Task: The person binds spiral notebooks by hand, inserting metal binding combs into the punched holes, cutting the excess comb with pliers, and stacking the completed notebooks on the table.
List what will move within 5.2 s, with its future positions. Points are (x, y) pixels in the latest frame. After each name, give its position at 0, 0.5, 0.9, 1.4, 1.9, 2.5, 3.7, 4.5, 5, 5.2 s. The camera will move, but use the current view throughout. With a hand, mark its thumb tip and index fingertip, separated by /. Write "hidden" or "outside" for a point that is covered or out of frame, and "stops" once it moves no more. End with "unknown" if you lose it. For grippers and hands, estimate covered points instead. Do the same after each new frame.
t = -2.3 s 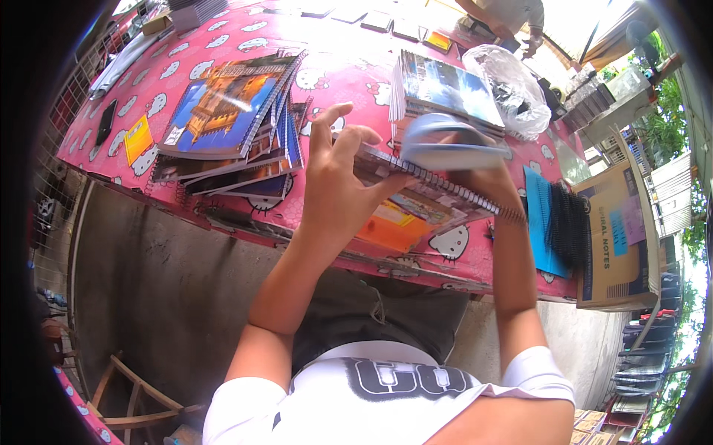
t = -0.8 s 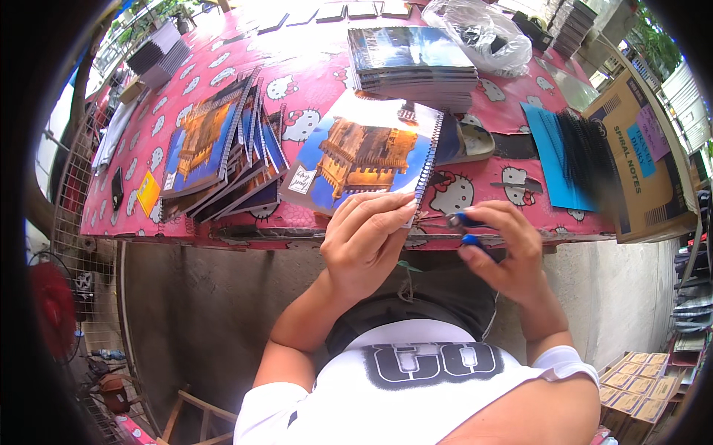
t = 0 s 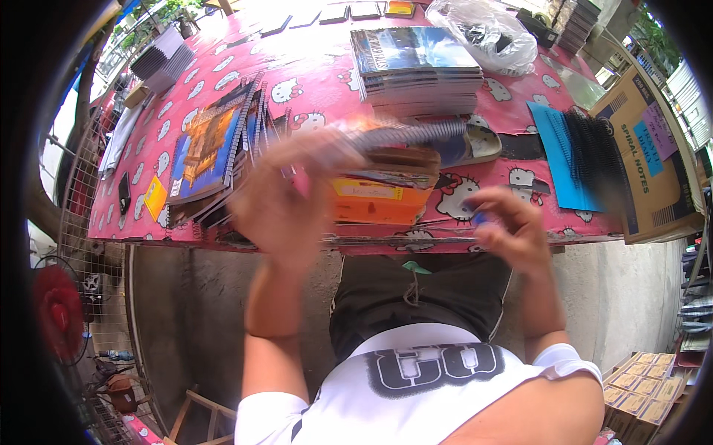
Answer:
Torre de Belem spiral notebook: (362, 139) (202, 133) (219, 149) (214, 152) (219, 148) (199, 217) (203, 248) (189, 231) (197, 235) (191, 230)
stack of spiral notebooks: (223, 156) (223, 156) (223, 156) (203, 165) (209, 169) (185, 217) (161, 202) (144, 194) (159, 193) (145, 194)
blue-handled pliers: (479, 215) (535, 188) (535, 188) (535, 188) (535, 188) (535, 188) (535, 188) hidden hidden hidden
blue-grey rubber slipper: (468, 142) (457, 141) (527, 98) (486, 93) (486, 93) (486, 93) (486, 93) hidden hidden hidden
orange cardboard binding holder: (381, 189) (381, 189) (381, 189) (401, 162) (432, 122) stops
left hand: (324, 141)/(320, 129) (138, 91)/(145, 82) (185, 113)/(187, 100) (169, 144)/(201, 149) (175, 142)/(207, 134) (170, 244)/(201, 227) (191, 284)/(169, 254) (192, 259)/(168, 240) (196, 263)/(165, 235) (189, 261)/(165, 232)
right hand: (480, 226)/(476, 204) (486, 164)/(487, 148) (540, 121)/(546, 115) (452, 170)/(443, 127) (272, 81)/(280, 128) (198, 160)/(215, 188) (234, 216)/(204, 191) (213, 194)/(189, 130) (241, 188)/(193, 161) (218, 193)/(186, 150)

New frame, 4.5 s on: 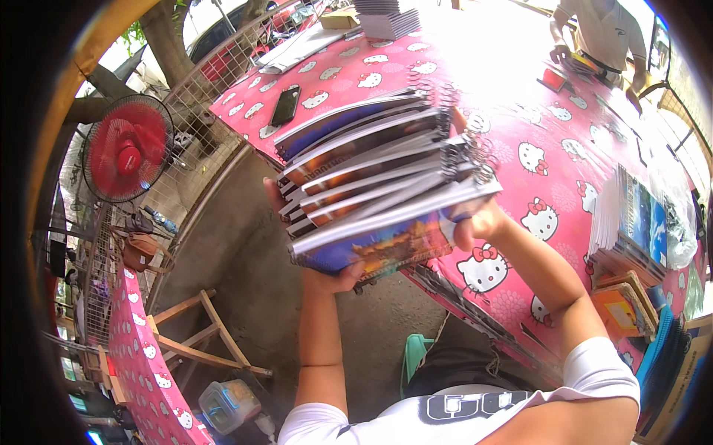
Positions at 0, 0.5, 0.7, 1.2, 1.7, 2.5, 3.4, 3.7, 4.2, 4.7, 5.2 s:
Torre de Belem spiral notebook: (384, 243) (387, 249) (385, 241) (393, 241) (391, 240) (397, 233) (395, 241) (410, 239) (395, 230) (395, 230) (437, 189)
stack of spiral notebooks: (377, 178) (388, 184) (379, 174) (381, 176) (380, 177) (383, 175) (386, 180) (391, 174) (383, 167) (380, 172) (440, 199)
left hand: (360, 265)/(338, 221) (361, 270)/(336, 212) (355, 263)/(336, 206) (368, 262)/(339, 206) (339, 258)/(329, 201) (367, 259)/(291, 185) (372, 240)/(306, 177) (376, 245)/(310, 177) (365, 245)/(314, 184) (367, 243)/(331, 195) (401, 128)/(418, 141)
right hand: (461, 246)/(442, 131) (481, 253)/(426, 167) (468, 251)/(424, 148) (443, 249)/(424, 148) (433, 239)/(418, 144) (479, 247)/(461, 93) (294, 233)/(295, 124) (502, 255)/(538, 76) (444, 225)/(413, 161) (430, 216)/(403, 160) (488, 150)/(452, 165)

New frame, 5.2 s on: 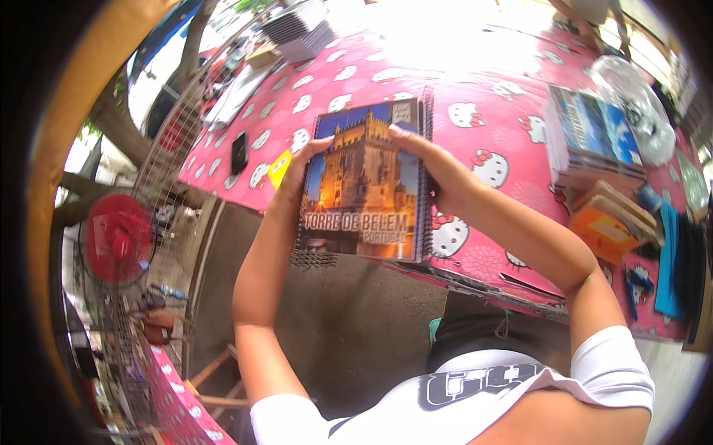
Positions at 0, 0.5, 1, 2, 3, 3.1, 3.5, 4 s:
Torre de Belem spiral notebook: (359, 180) (373, 178) (354, 169) (400, 169) stops
stack of spiral notebooks: (373, 187) (392, 186) (380, 185) (411, 182) stops
blue-handled pliers: (635, 286) (635, 286) (635, 286) (635, 286) (635, 286) (635, 286) (635, 286) (615, 285)
left hand: (322, 140)/(344, 144) (349, 144)/(368, 148) (333, 136)/(351, 140) (375, 142)/(362, 114) (546, 336)/(555, 328) (538, 333)/(548, 321) (406, 299)/(421, 286) (338, 267)/(360, 243)
right hand: (390, 128)/(377, 154) (490, 230)/(480, 188) (565, 437)/outside (542, 318)/(539, 286) (538, 373)/(536, 340) (563, 353)/(569, 319) (623, 292)/(637, 265) (612, 294)/(617, 272)

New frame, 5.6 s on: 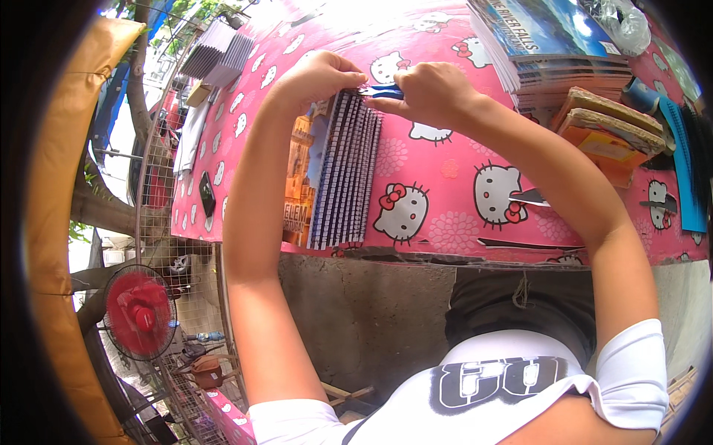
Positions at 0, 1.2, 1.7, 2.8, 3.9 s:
blue-handled pliers: (384, 92) (403, 94) (395, 95) (407, 100) (404, 104)
left hand: (362, 79)/(361, 80) (365, 89)/(360, 85) (372, 90)/(366, 86) (371, 94)/(369, 88) (382, 103)/(380, 100)
right hand: (373, 111)/(408, 88) (388, 110)/(417, 87) (386, 113)/(412, 84) (397, 117)/(424, 93) (402, 111)/(423, 94)

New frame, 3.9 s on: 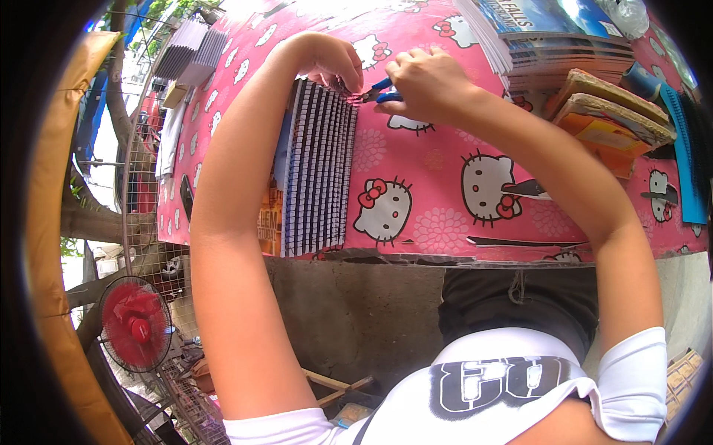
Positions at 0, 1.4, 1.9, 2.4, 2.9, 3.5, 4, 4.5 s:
blue-handled pliers: (380, 91) (375, 104) (376, 100) (372, 102) (368, 109) (370, 100) (380, 93) (386, 98)
left hand: (357, 92)/(355, 89) (360, 100)/(362, 95) (343, 25)/(350, 25) (334, 13)/(337, 13) (328, 11)/(328, 13) (340, 25)/(336, 28) (337, 29)/(340, 29) (346, 20)/(345, 22)
right hand: (379, 99)/(401, 80) (378, 120)/(402, 103) (389, 106)/(386, 83) (384, 108)/(384, 85) (369, 113)/(396, 107) (383, 104)/(395, 92) (382, 102)/(398, 85) (389, 101)/(403, 89)

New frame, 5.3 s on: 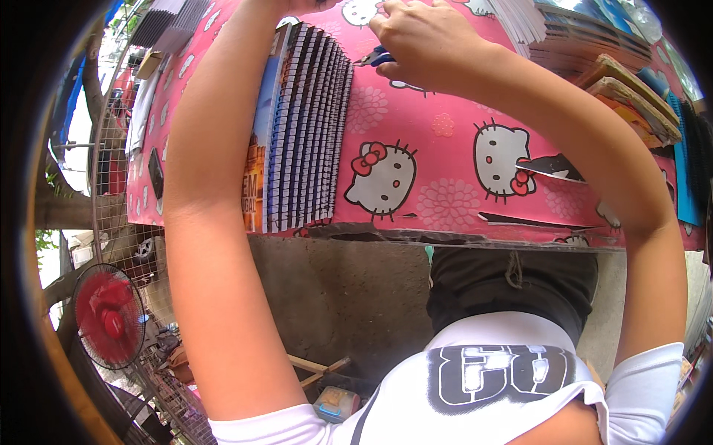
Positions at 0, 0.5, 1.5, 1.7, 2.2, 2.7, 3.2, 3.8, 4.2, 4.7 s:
blue-handled pliers: (378, 57) (373, 55) (378, 46) (371, 40) (369, 43) (365, 36) (377, 42) (374, 27) (373, 36) (380, 51)
right hand: (370, 54)/(387, 29) (380, 65)/(403, 58) (378, 50)/(396, 38) (383, 39)/(387, 22) (376, 49)/(401, 41) (378, 41)/(385, 19) (376, 49)/(402, 35) (373, 33)/(383, 11) (373, 38)/(397, 21) (355, 39)/(389, 41)

